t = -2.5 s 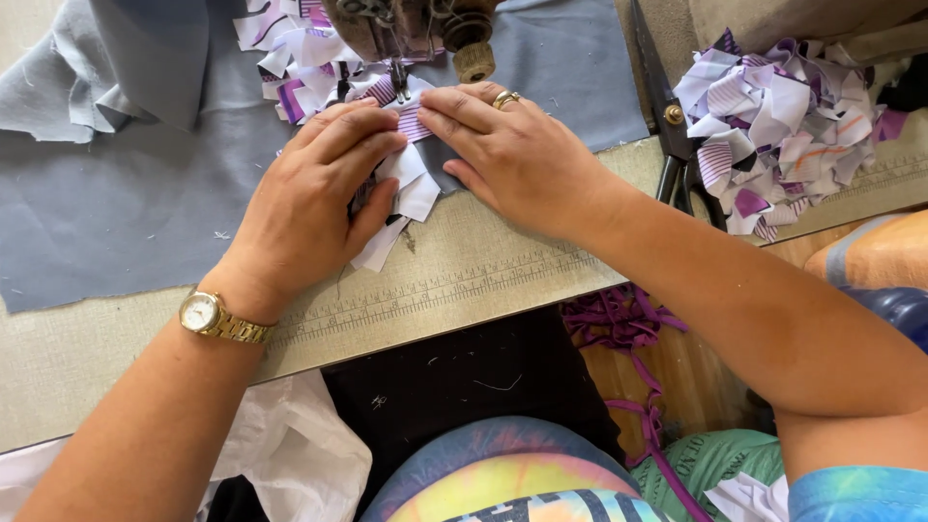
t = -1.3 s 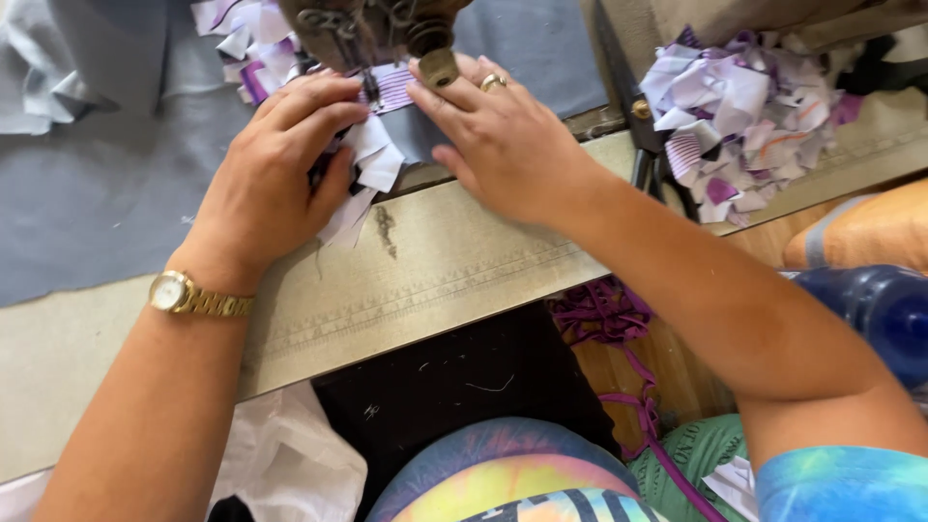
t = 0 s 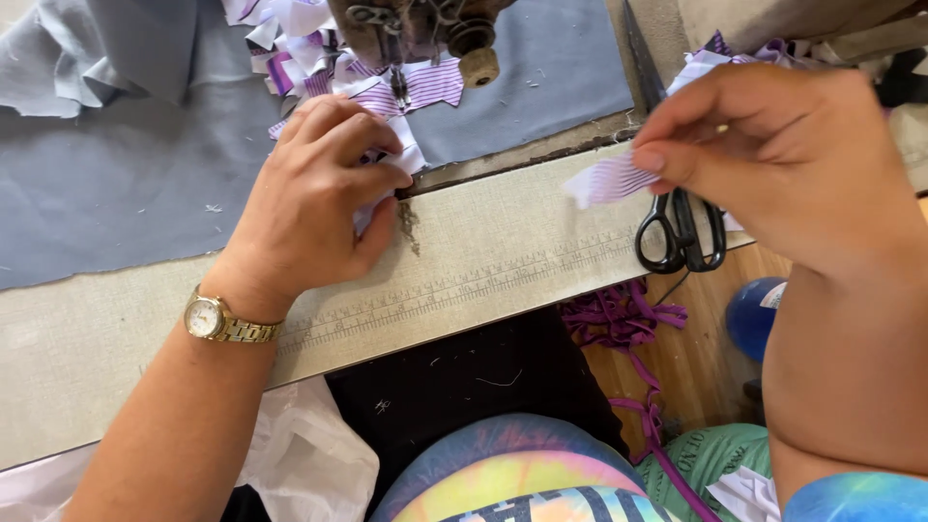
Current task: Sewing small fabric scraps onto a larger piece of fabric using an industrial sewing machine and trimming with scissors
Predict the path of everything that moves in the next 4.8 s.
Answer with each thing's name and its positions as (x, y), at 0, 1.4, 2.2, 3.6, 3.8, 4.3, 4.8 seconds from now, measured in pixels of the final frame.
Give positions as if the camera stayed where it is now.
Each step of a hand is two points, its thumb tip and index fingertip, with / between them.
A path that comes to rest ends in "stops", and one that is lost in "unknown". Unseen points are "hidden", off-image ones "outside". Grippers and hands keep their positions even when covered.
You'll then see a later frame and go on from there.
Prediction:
large gray fabric with sewn-on scraps: (244, 128) (252, 120) (255, 120) (235, 105) (236, 107) (239, 89) (253, 87)
purple striped fabric scrap: (615, 178) (433, 116) (415, 119) (407, 102) (403, 100) (403, 92) (406, 83)
left hand: (386, 195)/(406, 184) (411, 163)/(416, 139) (389, 161)/(403, 137) (381, 141)/(391, 132) (377, 136)/(389, 131) (360, 143)/(370, 131) (369, 179)/(393, 177)
right hand: (640, 156)/(645, 144) (443, 112)/(453, 104) (436, 133)/(418, 118) (450, 115)/(414, 99) (450, 114)/(413, 96) (455, 120)/(437, 81) (737, 143)/(752, 127)

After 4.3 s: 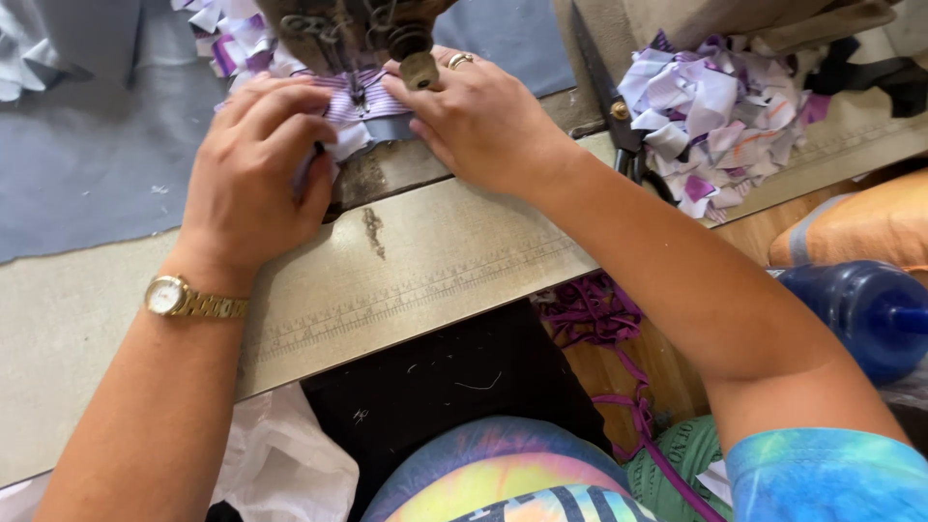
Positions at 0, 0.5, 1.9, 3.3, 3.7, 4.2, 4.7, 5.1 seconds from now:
black fabric scrap: hidden hidden (430, 268) (367, 119) (382, 112) (372, 122) stops
white fabric scrap: hidden hidden (428, 290) (306, 114) hidden hidden hidden hidden
left hand: (321, 149)/(330, 137) (333, 184)/(357, 182) (417, 283)/(411, 282) (279, 118)/(299, 100) (351, 138)/(353, 122) (355, 139)/(356, 144) (342, 142)/(366, 143) (339, 144)/(362, 126)
right hand: (418, 124)/(398, 87) (687, 134)/(699, 118) (468, 289)/(460, 254) (412, 96)/(421, 88) (402, 123)/(412, 89) (404, 118)/(402, 118) (410, 117)/(400, 119) (394, 124)/(400, 108)

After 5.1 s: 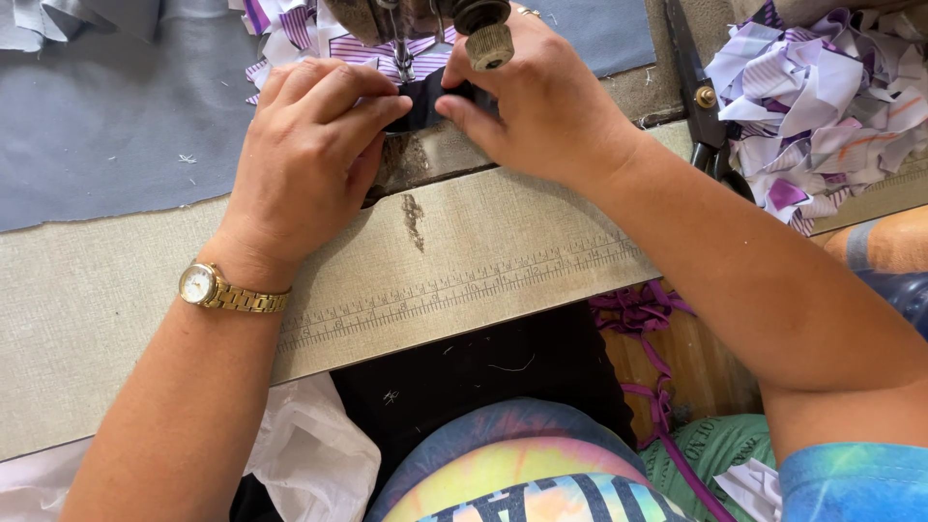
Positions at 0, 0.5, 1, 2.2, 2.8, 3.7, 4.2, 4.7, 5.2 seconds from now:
white fabric scrap: hidden hidden hidden hidden (380, 135) hidden hidden hidden (383, 117)
left hand: (382, 121)/(409, 102) (375, 129)/(406, 107) (373, 127)/(403, 89) (369, 126)/(407, 115) (352, 118)/(396, 98) (384, 129)/(411, 111) (378, 118)/(404, 122) (371, 123)/(402, 120) (371, 95)/(388, 100)
right hand: (442, 99)/(452, 82) (459, 79)/(429, 84) (456, 92)/(458, 78) (464, 100)/(424, 94) (454, 85)/(449, 86) (453, 118)/(439, 84) (448, 125)/(425, 76) (445, 125)/(426, 87) (449, 105)/(435, 92)

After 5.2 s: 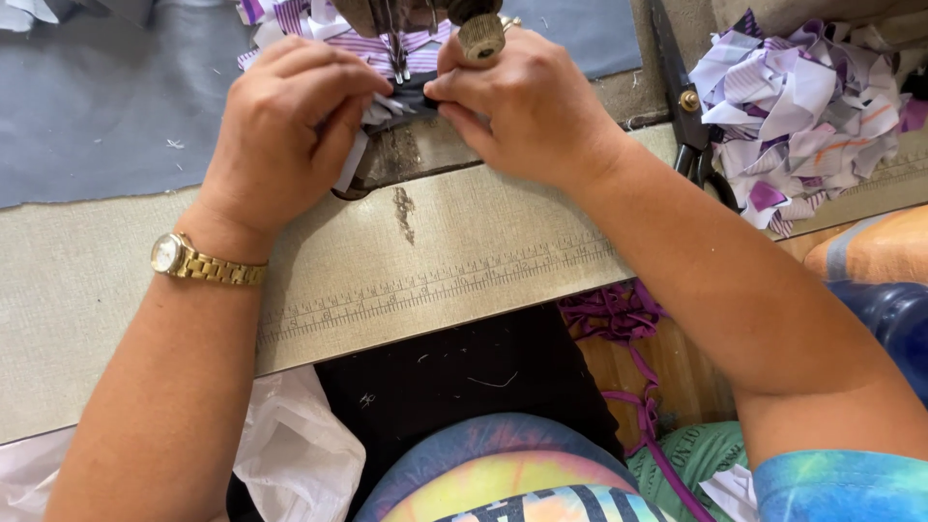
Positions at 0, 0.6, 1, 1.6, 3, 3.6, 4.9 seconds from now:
large gray fabric with sewn-on scraps: (210, 67) (207, 67) (205, 67) (208, 69) (195, 79) stops
black fabric scrap: (410, 94) (409, 97) (406, 94) (405, 75) (411, 51) stops
white fabric scrap: (378, 110) (384, 124) (382, 118) (376, 99) (370, 77) stops
left hand: (367, 88)/(384, 93) (384, 112)/(383, 117) (380, 96)/(379, 109) (370, 75)/(370, 90) (352, 64)/(359, 74) (346, 67)/(364, 63) (342, 70)/(364, 67)
right hand: (444, 103)/(430, 89) (442, 99)/(437, 92) (435, 89)/(435, 87) (436, 77)/(430, 76) (821, 110)/outside (842, 110)/(859, 65) (811, 129)/outside

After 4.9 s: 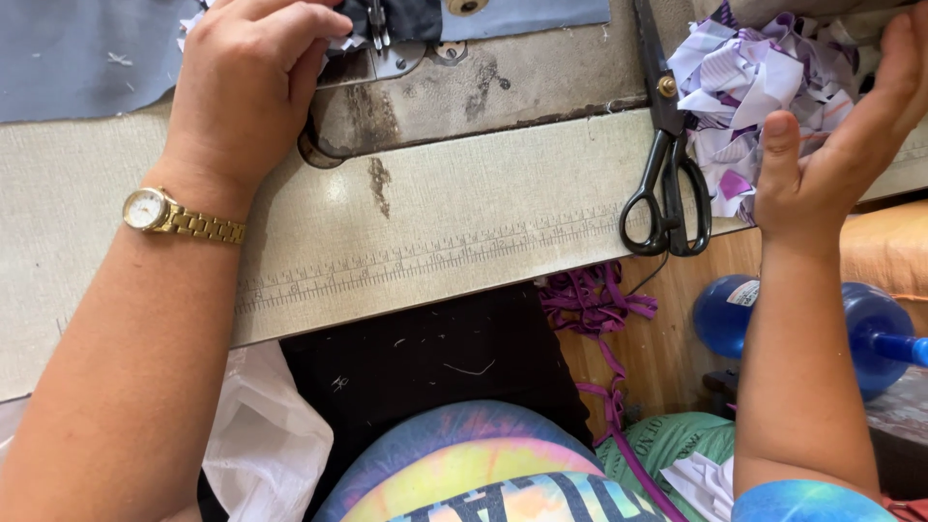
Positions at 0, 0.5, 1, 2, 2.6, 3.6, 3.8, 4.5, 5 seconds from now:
large gray fabric with sewn-on scraps: (157, 32) (129, 6) outside outside outside outside outside outside outside
black tailor's scissors: (668, 112) (668, 112) (668, 112) (666, 115) (575, 209) (392, 141) (402, 146) (549, 235) (529, 252)
left hand: (318, 35)/(342, 32) (314, 18)/(340, 12) (346, 43)/(351, 15) outside outside outside outside (217, 133)/outside (171, 434)/(192, 450)
right hand: (783, 122)/(903, 23) (786, 122)/(912, 13) (885, 122)/outside (648, 240)/(680, 203) (651, 334)/(623, 283) (443, 198)/(431, 227) (451, 214)/(441, 239) (617, 312)/(584, 321) (609, 338)/(583, 330)

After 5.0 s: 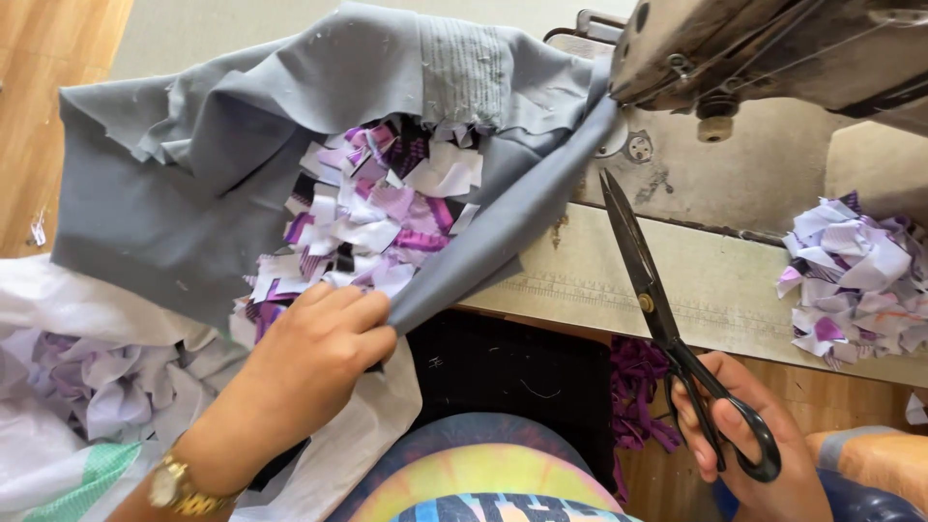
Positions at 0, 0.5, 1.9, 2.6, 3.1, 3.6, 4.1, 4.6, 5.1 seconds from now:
large gray fabric with sewn-on scraps: (319, 181) (279, 196) (293, 224) (293, 224) (293, 224) (302, 221) stops
black tailor's scissors: (657, 316) (601, 305) (560, 370) (538, 367) (562, 343) (529, 331) (539, 343) (509, 360) (511, 357)
left hand: (355, 341)/(368, 359) (394, 230)/(406, 217) (390, 283)/(387, 287) (396, 292)/(397, 296) (435, 323)/(451, 303) (394, 252)/(390, 263) (395, 246)/(401, 247) (398, 253)/(395, 259) (399, 268)/(400, 268)
right hand: (717, 399)/(683, 393) (641, 392)/(636, 380) (641, 431)/(606, 435) (601, 439)/(594, 426) (621, 420)/(599, 404) (586, 392)/(572, 394) (597, 408)/(583, 412) (576, 416)/(556, 422) (571, 428)/(563, 420)

